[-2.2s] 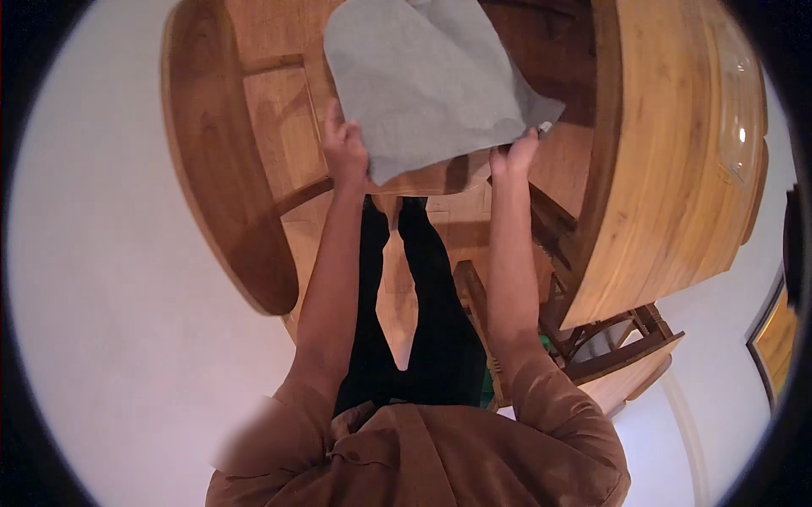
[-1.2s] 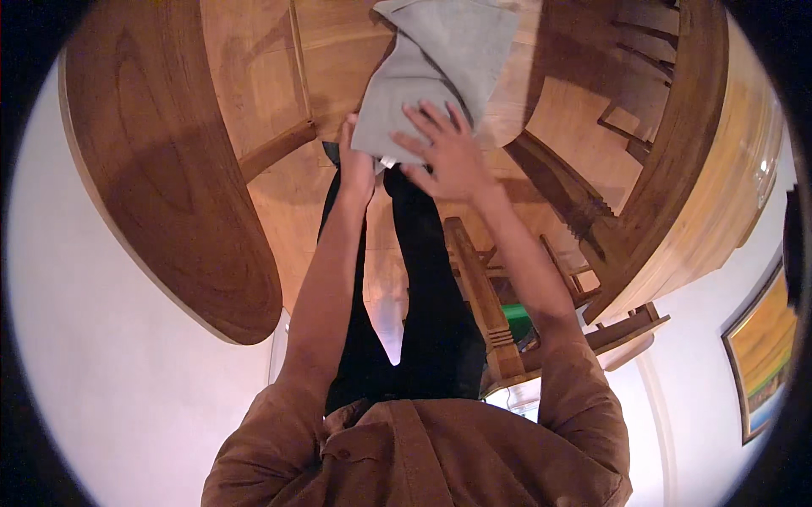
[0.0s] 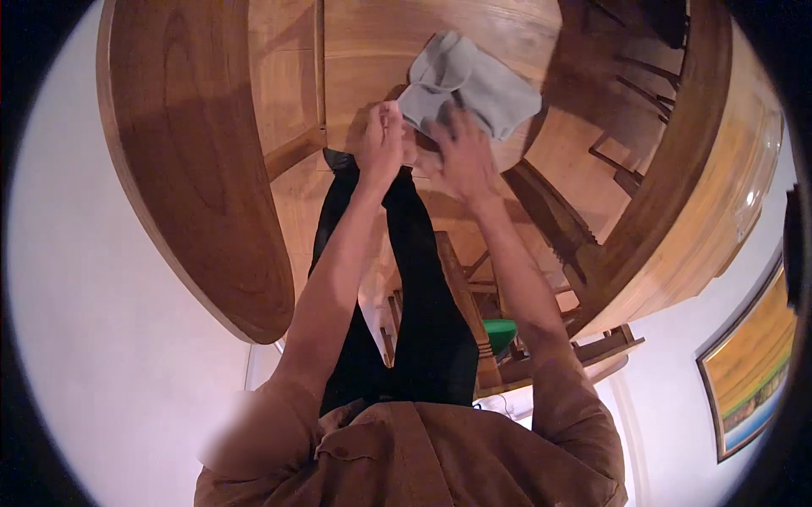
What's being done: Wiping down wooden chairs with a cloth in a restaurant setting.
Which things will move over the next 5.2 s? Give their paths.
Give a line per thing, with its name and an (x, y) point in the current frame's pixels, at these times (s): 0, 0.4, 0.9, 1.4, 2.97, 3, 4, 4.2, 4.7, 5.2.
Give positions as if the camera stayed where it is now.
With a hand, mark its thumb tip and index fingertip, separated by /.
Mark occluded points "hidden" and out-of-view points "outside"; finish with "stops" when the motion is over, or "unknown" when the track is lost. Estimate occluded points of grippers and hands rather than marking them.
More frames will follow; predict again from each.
grey cleaning cloth: (472, 86) (522, 24) (367, 14) outside (457, 133) (477, 128) (492, 145) (516, 93) (355, 112) (323, 9)
left hand: (397, 102)/(394, 104) (320, 259)/(326, 252) (237, 277)/(144, 243) (206, 265)/(148, 238) (196, 243)/(141, 210) (197, 244)/(141, 211) unknown
right hand: (415, 156)/(426, 114) outside (357, 38)/(354, 14) (340, 15)/outside (433, 153)/(434, 126) (453, 139)/(460, 110) (465, 154)/(484, 129) (492, 71)/(519, 57) (344, 124)/(339, 107) outside

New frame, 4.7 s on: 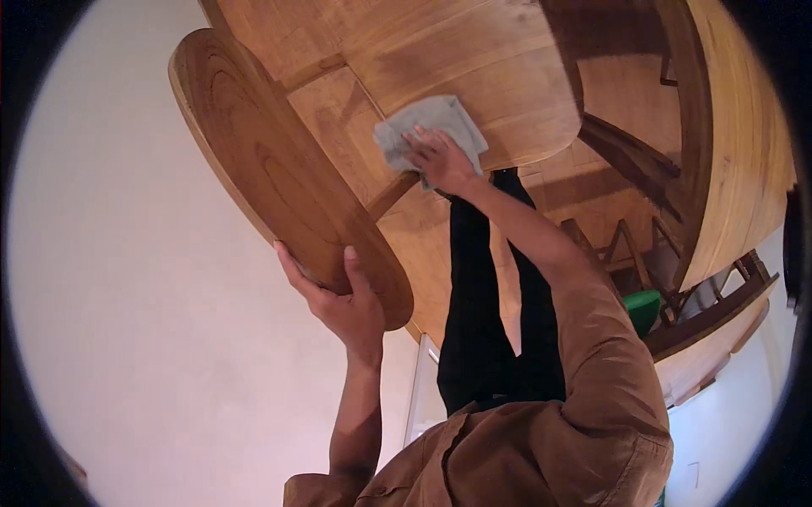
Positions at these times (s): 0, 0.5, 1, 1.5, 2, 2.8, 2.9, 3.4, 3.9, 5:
grey cleaning cloth: (431, 134) (352, 70) (337, 36) (343, 51) (314, 56) (331, 65) (278, 62) (201, 43) (386, 268) (258, 460)
left hand: (347, 247)/(280, 239) (343, 249)/(275, 243) (355, 242)/(289, 227) (361, 252)/(292, 243) (376, 273)/(321, 246) (390, 287)/(361, 257) (384, 289)/(348, 256) (335, 302)/(301, 255) (268, 269)/(301, 236) (266, 484)/(208, 430)
right hand: (427, 148)/(416, 136) (364, 48)/(365, 48) (314, 37)/(341, 28) (325, 56)/(349, 51) (278, 72)/(321, 60) (273, 76)/(289, 80) (250, 68)/(254, 82) (197, 93)/(210, 55) (378, 293)/(386, 246) (382, 358)/(410, 268)

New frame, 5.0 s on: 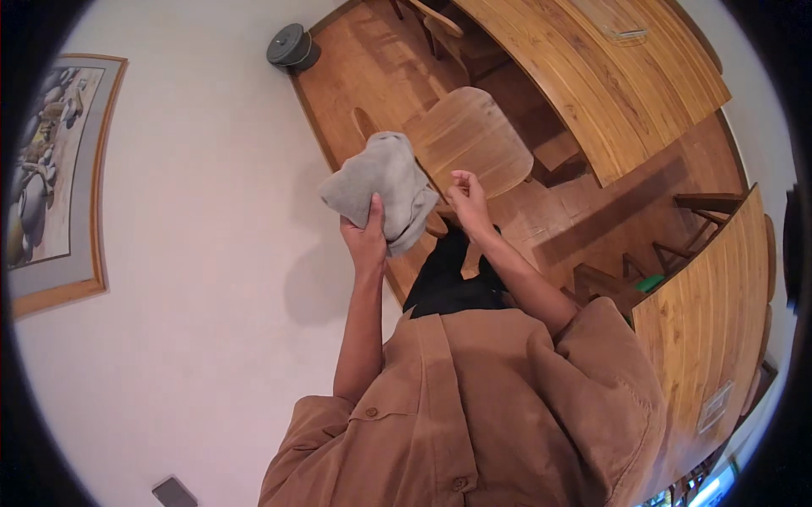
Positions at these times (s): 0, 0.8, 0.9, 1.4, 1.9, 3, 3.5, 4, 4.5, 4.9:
grey cleaning cloth: (383, 188) (390, 198) (403, 202) (409, 202) (419, 205) (465, 177) (411, 170) (371, 134) (459, 238) (464, 258)
left hand: (382, 194)/(364, 182) (308, 233)/(346, 186) (317, 228)/(373, 190) (372, 190)/(348, 169) (395, 182)/(396, 172) (405, 199)/(391, 198) (412, 211)/(422, 221) (415, 222)/(409, 218) (421, 216)/(412, 209) (398, 222)/(402, 218)
right hand: (435, 185)/(445, 174) (429, 147)/(420, 143) (430, 141)/(421, 139) (444, 139)/(429, 144) (425, 160)/(403, 172) (468, 167)/(477, 149) (409, 163)/(413, 156) (367, 131)/(373, 117) (453, 237)/(462, 230) (460, 234)/(451, 229)

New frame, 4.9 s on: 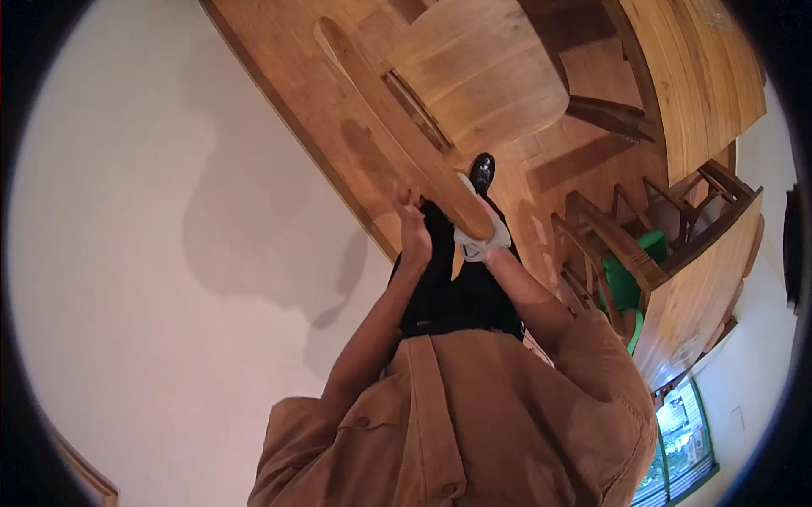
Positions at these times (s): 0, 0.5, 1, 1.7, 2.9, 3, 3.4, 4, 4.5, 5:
grey cleaning cloth: (485, 228) (466, 210) (405, 179) (399, 139) (321, 103) (318, 97) (315, 102) (361, 78) (431, 145) (377, 189)
left hand: (404, 202)/(398, 181) (404, 220)/(433, 198) (416, 192)/(385, 178) (382, 129)/(397, 126) (306, 99)/(311, 100) (300, 93)/(309, 88) (308, 80)/(314, 73) (340, 96)/(340, 99) (392, 144)/(395, 140) (406, 205)/(404, 184)
right hand: (477, 195)/(462, 187) (490, 181)/(459, 173) (421, 196)/(426, 154) (466, 192)/(487, 161) (419, 221)/(431, 189) (436, 214)/(450, 183) (426, 217)/(438, 188) (427, 230)/(438, 196) (424, 223)/(440, 189) (407, 219)/(428, 178)

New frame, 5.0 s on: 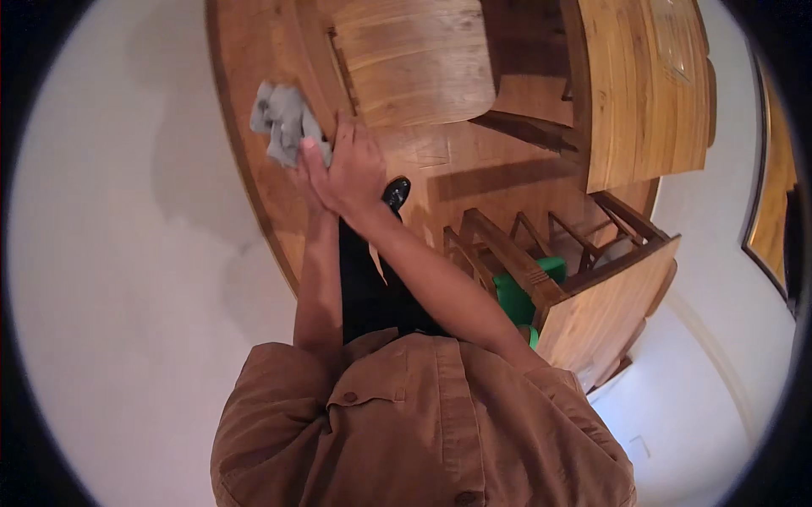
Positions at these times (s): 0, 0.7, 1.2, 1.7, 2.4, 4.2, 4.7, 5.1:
grey cleaning cloth: (287, 122) (327, 132) (345, 65) (339, 81) (347, 113) (379, 127) (477, 110) (469, 98)
left hand: (310, 143)/(315, 126) (342, 124)/(358, 114) (331, 49)/(352, 53) (331, 75)/(322, 73) (320, 130)/(320, 126) (366, 164)/(363, 147) (382, 160)/(361, 135) (294, 202)/(278, 147)
right hand: (308, 145)/(344, 111) (333, 129)/(370, 100) (355, 147)/(384, 120) (341, 179)/(376, 146) (322, 164)/(360, 119) (381, 122)/(380, 140) (477, 109)/(471, 112) (460, 95)/(461, 94)

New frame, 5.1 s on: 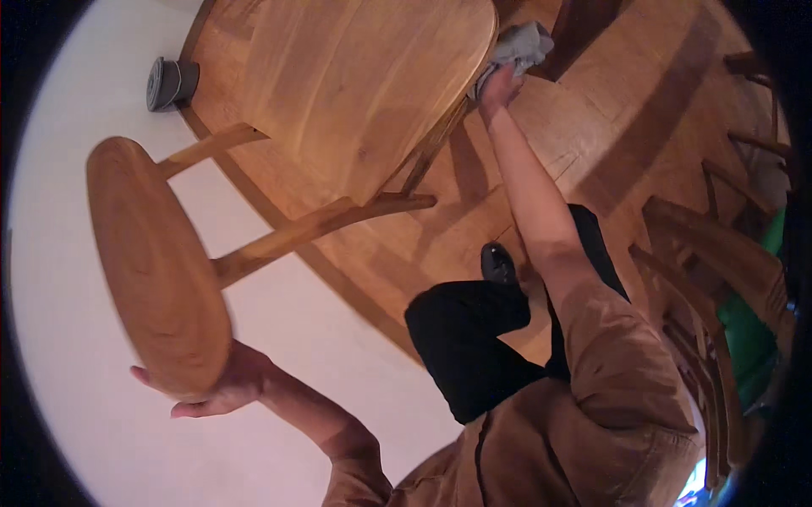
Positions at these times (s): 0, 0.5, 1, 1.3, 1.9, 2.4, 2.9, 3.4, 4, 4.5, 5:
grey cleaning cloth: (518, 51) (421, 166) (421, 103) (424, 141) (459, 118) (477, 41) (481, 69) (419, 176) (393, 177) (413, 189) (366, 171)
left hand: (168, 402)/(142, 343) (329, 200)/(312, 188) (329, 181)/(320, 169) (322, 191)/(309, 180) (436, 173)/(414, 158) (421, 142)/(377, 105) (421, 140)/(382, 106) (397, 224)/(387, 221) (369, 209)/(361, 187) (368, 181)/(366, 174) (328, 168)/(338, 146)
right hand: (502, 57)/(508, 57) (414, 181)/(413, 161) (415, 77)/(417, 64) (406, 157)/(393, 148) (454, 126)/(468, 107) (489, 36)/(496, 33) (458, 94)/(480, 71) (415, 204)/(407, 201) (391, 212)/(371, 212) (405, 221)/(383, 221) (475, 152)/(495, 130)

